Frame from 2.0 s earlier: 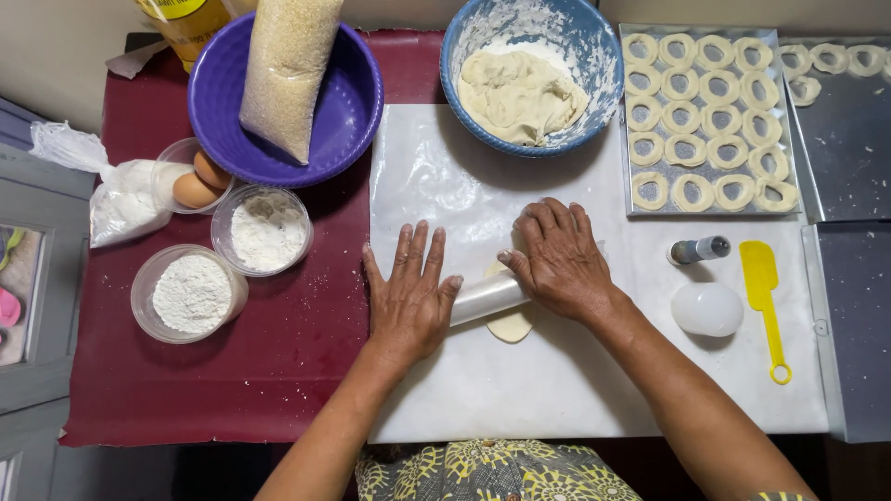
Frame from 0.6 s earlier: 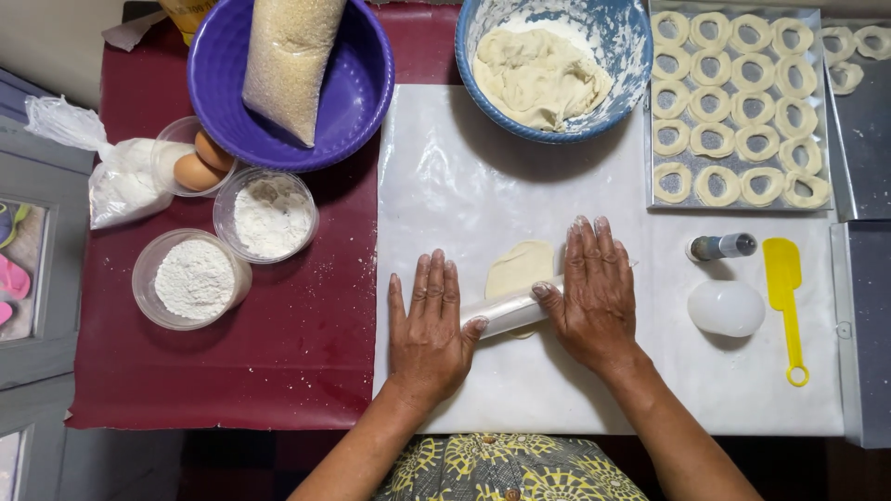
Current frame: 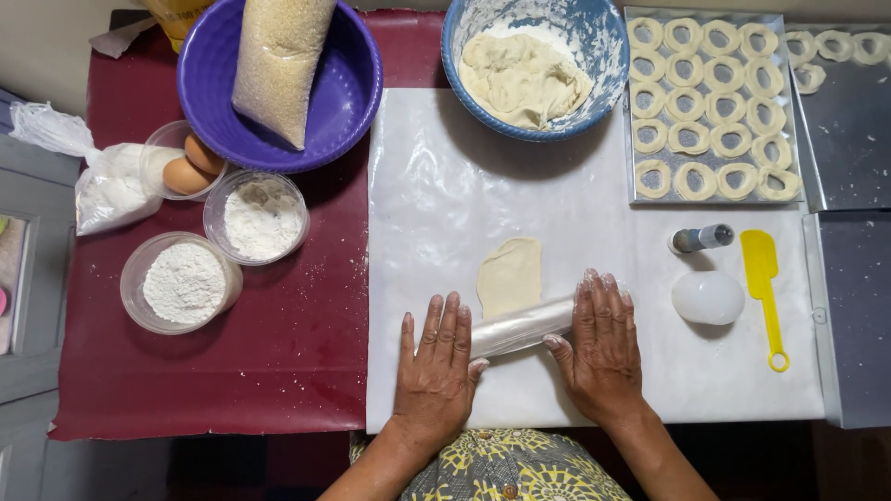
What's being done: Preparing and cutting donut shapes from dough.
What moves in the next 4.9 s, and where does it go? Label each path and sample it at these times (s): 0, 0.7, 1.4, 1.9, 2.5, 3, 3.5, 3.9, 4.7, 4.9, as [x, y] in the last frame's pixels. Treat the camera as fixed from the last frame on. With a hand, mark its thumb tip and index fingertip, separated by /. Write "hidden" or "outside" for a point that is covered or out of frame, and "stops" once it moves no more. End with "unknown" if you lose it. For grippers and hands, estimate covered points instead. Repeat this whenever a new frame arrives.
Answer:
plastic-wrapped rolling pin: [518, 330] [521, 356] [504, 262] [505, 277] [554, 302] [563, 345] [524, 255] [518, 260] [505, 351] [503, 364]
left hand: [480, 364]/[460, 309] [449, 381]/[481, 339] [489, 316]/[474, 269] [487, 300]/[450, 259] [535, 357]/[510, 301] [489, 378]/[523, 334] [455, 256]/[490, 228] [501, 225]/[488, 182] [465, 372]/[482, 328] [461, 366]/[483, 332]
right hand: [549, 339]/[585, 282] [573, 374]/[589, 339] [559, 244]/[532, 207] [512, 212]/[515, 173] [585, 278]/[601, 227] [609, 363]/[616, 312] [567, 288]/[576, 246] [554, 231]/[576, 198] [556, 411]/[563, 377] [560, 415]/[562, 394]

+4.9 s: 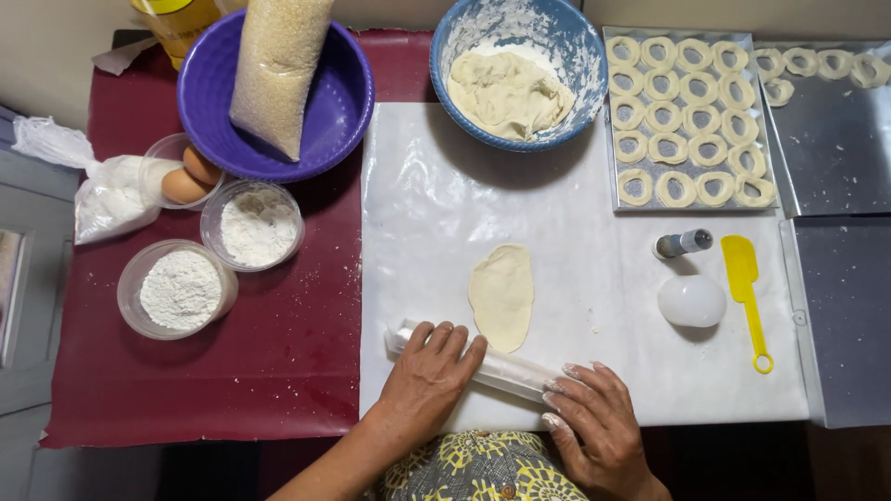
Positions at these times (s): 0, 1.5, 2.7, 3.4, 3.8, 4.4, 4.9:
plastic-wrapped rolling pin: [493, 369] [330, 287] stops
translucent white plastic cup: [692, 301] [530, 309] [499, 296] [491, 297] stops
left hand: [452, 371]/[473, 337] [413, 303]/[383, 269] [446, 300]/[429, 269] [446, 301]/[432, 265] stops
right hand: [550, 416]/[551, 395] [534, 336]/[543, 279] [522, 334]/[483, 276] [516, 326]/[485, 274] [502, 322]/[497, 266] [505, 328]/[494, 271] [515, 325]/[488, 274]

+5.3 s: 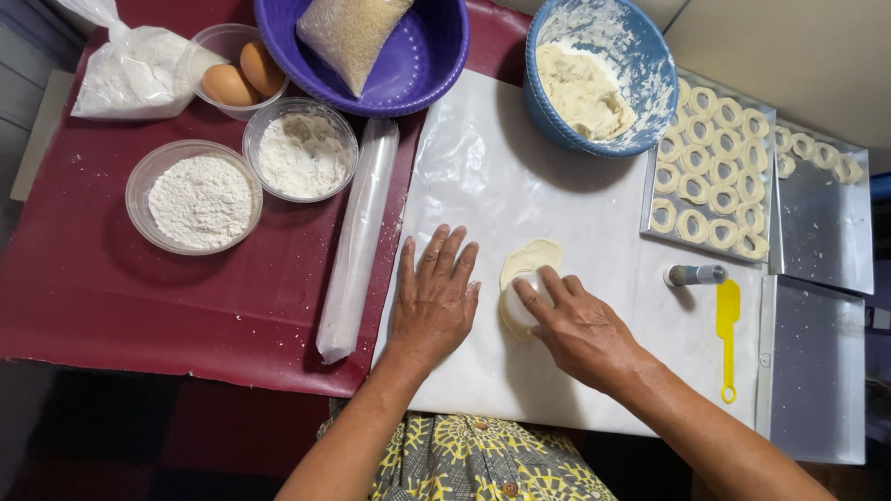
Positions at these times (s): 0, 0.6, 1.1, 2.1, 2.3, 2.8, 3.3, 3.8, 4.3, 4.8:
translucent white plastic cup: [526, 299] [530, 297] [532, 302] [679, 363] stops
small dark bottle with gray cap: [695, 276] [695, 276] [695, 276] [695, 276] [695, 276] [673, 286] [554, 301] [545, 299] stops
right hand: [537, 331]/[519, 277] [526, 321]/[548, 266] [568, 324]/[516, 304] [694, 348]/[719, 316] [736, 311]/[774, 285] [681, 292]/[695, 274] [565, 315]/[562, 290] [554, 317]/[551, 286] [549, 304]/[556, 287] [545, 306]/[556, 286]

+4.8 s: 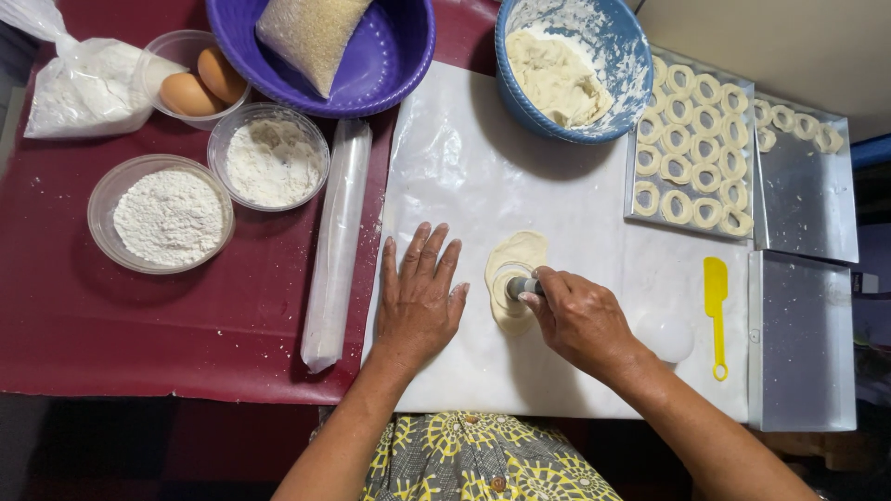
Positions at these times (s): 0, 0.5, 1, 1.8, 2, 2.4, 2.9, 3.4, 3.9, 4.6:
flat piece of dough: [512, 283] [512, 283] [512, 283] [512, 283] [516, 284] [527, 291] [547, 295] stops
small dark bottle with gray cap: [525, 288] [524, 289] [524, 290] [667, 290] stops
dough scrap: hidden hidden hidden hidden hidden hidden [519, 341] [510, 334] [488, 357] hidden
left hand: [466, 288]/[455, 243] [466, 287]/[455, 242] [465, 287]/[457, 241] [496, 257]/[497, 221] [503, 251]/[498, 241] [506, 254]/[505, 247] [499, 344]/[505, 325] [488, 337]/[499, 324] [476, 355]/[504, 328] [459, 275]/[463, 244]
right hand: [530, 297]/[539, 276] [530, 299]/[535, 280] [537, 302]/[521, 284] [586, 263]/[584, 241] [542, 244]/[543, 218] [549, 264]/[552, 258] [538, 360]/[550, 335] [510, 379]/[511, 344] [511, 383]/[505, 348] [544, 329]/[541, 314]

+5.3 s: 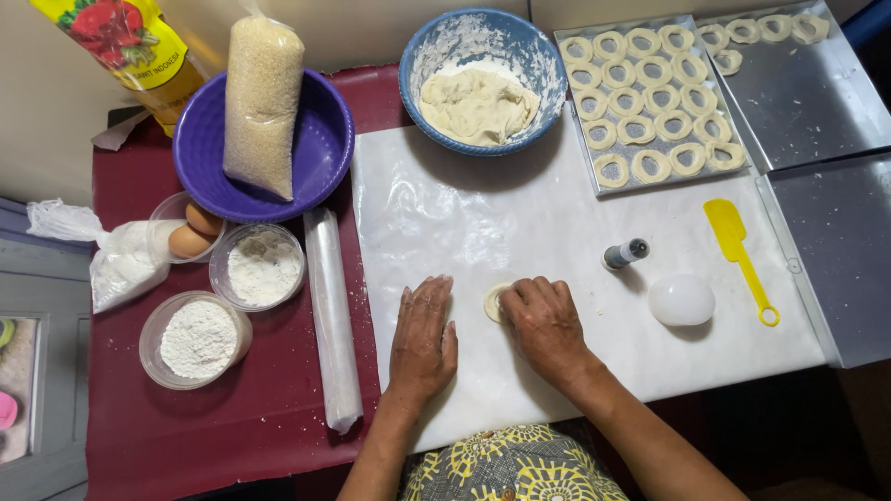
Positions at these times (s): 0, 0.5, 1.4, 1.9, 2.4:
dough scrap: hidden [456, 318] [429, 316] [414, 315] [414, 315]
left hand: [447, 326]/[448, 278] [452, 334]/[453, 283] [464, 302]/[460, 266] [494, 302]/[487, 285] [494, 300]/[488, 290]
right hand: [506, 309]/[507, 303] [458, 322]/[457, 315] [535, 305]/[528, 288] [514, 303]/[512, 283] [510, 302]/[506, 275]

